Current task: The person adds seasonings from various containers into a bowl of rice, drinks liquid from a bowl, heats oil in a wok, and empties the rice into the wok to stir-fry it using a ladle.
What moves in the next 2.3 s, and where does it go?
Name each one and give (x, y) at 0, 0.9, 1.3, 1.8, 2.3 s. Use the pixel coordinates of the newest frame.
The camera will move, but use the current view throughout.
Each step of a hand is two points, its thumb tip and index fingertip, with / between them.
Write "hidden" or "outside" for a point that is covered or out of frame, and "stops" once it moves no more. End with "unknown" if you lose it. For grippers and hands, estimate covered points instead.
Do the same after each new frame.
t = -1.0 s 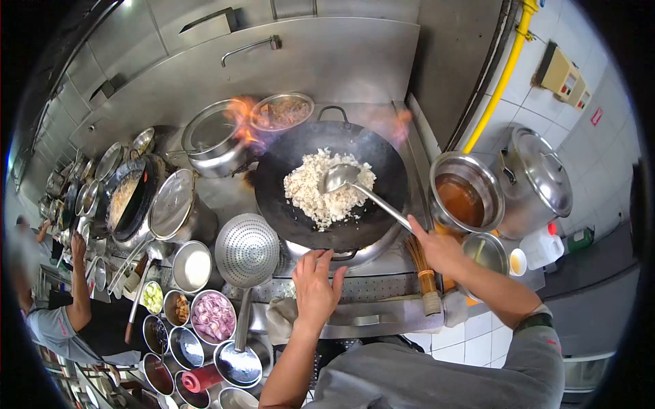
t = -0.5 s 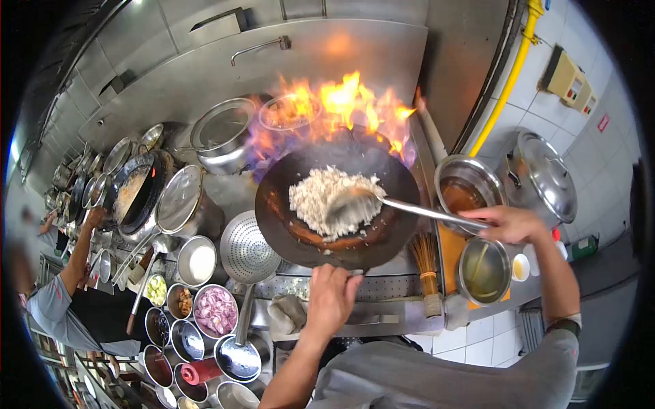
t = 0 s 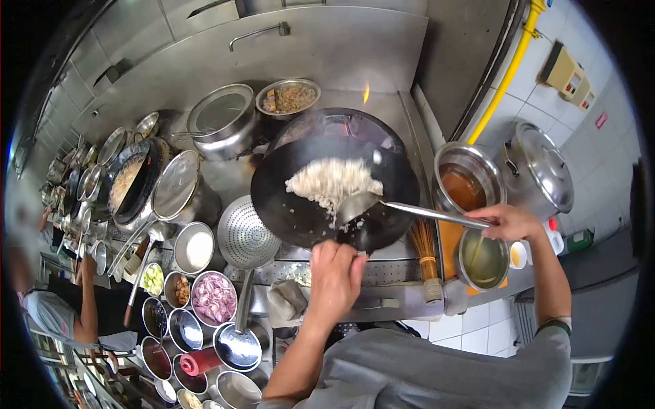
black wok: (335, 194) (332, 167) (340, 191) (336, 179) (333, 170)
long metal ladle with wooden handle: (414, 210) (394, 200) (410, 200) (395, 191) (387, 181)
left hand: (362, 264)/(356, 261) (347, 255)/(339, 240) (362, 258)/(357, 256) (356, 262)/(349, 260) (355, 248)/(348, 238)
right hand: (479, 232)/(462, 212) (434, 230)/(424, 222) (473, 222)/(455, 202) (457, 225)/(443, 203) (432, 219)/(420, 211)

